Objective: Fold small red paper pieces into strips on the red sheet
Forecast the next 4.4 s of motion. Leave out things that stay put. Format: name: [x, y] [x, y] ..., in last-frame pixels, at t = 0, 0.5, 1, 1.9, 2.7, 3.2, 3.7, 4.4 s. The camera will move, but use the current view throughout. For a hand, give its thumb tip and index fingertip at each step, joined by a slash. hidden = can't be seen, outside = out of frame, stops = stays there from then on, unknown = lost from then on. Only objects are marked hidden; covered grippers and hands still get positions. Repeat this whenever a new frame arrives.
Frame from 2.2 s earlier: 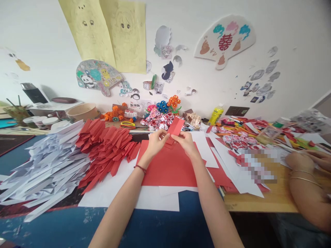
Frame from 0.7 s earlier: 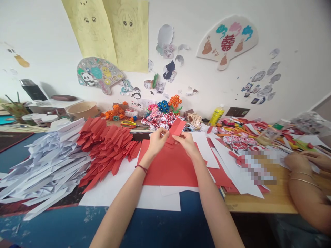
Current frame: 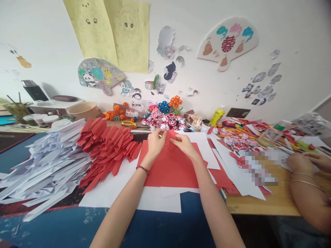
right hand: [170, 138]/[176, 143] [169, 139]/[171, 141] [171, 138]/[169, 138] [172, 135]/[171, 136] [174, 134]/[174, 138] [172, 135]/[172, 138] stops

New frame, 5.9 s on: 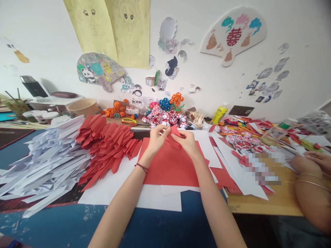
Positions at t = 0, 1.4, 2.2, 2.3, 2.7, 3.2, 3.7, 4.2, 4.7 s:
small red paper piece: [174, 135] [175, 135] [174, 126] [173, 122] [177, 126] stops
left hand: [170, 128]/[170, 132] [170, 129]/[168, 134] [167, 125]/[164, 128] [168, 126]/[164, 129] [177, 133]/[171, 137] [173, 129]/[172, 134] stops
right hand: [172, 135]/[173, 138] [174, 134]/[173, 135] [187, 125]/[183, 118] [183, 127]/[181, 120] [178, 130]/[177, 132] [178, 130]/[178, 133] [177, 130]/[176, 133] [177, 132]/[177, 137] [177, 133]/[177, 137]

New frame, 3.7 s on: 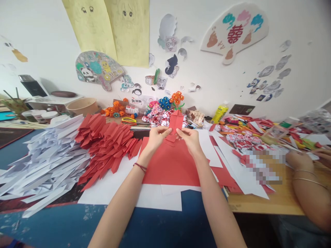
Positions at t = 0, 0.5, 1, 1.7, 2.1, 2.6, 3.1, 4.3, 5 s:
left hand: [173, 128]/[173, 133] [174, 130]/[172, 133] [174, 130]/[173, 134] [179, 134]/[178, 136] [179, 134]/[175, 139] [176, 135]/[168, 139] [177, 135]/[168, 139] [175, 132]/[166, 137] [175, 131]/[171, 136]

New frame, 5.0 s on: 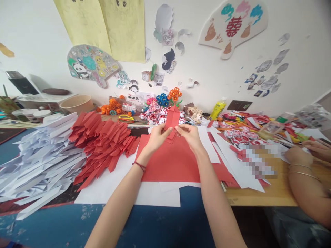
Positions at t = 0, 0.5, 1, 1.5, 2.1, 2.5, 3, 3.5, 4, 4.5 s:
small red paper piece: [172, 120] [177, 121] [174, 121] [176, 119] [176, 120] [177, 120] [176, 120] [176, 121] [175, 122] [172, 134]
left hand: [173, 128]/[169, 133] [169, 131]/[171, 122] [168, 131]/[172, 132] [173, 127]/[170, 125] [173, 127]/[170, 133] [172, 126]/[170, 130] [170, 126]/[169, 129] [174, 129]/[170, 134] [170, 128]/[168, 133] [166, 132]/[164, 137]

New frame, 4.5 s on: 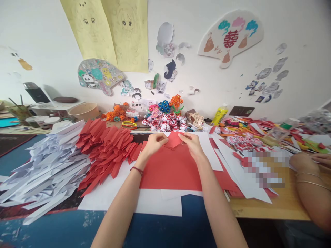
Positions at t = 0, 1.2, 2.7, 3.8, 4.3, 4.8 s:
small red paper piece: [174, 141] [170, 149] [170, 149] [171, 149] stops
left hand: [168, 139]/[166, 143] [165, 147]/[166, 147] [165, 151]/[167, 150] [167, 152]/[166, 153] [163, 151]/[168, 150] [164, 151]/[169, 151]
right hand: [179, 134]/[177, 136] [176, 148]/[175, 147] [178, 150]/[175, 151] [179, 154]/[174, 154] [182, 153]/[174, 150] [184, 154]/[174, 145]

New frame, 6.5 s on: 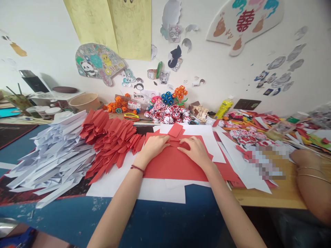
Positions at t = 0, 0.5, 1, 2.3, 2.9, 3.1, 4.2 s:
left hand: [169, 144]/[167, 143] [167, 141]/[167, 143] [167, 141]/[166, 143] [166, 140]/[166, 142] [165, 141]/[167, 137] [165, 140]/[173, 139] [164, 137]/[170, 136]

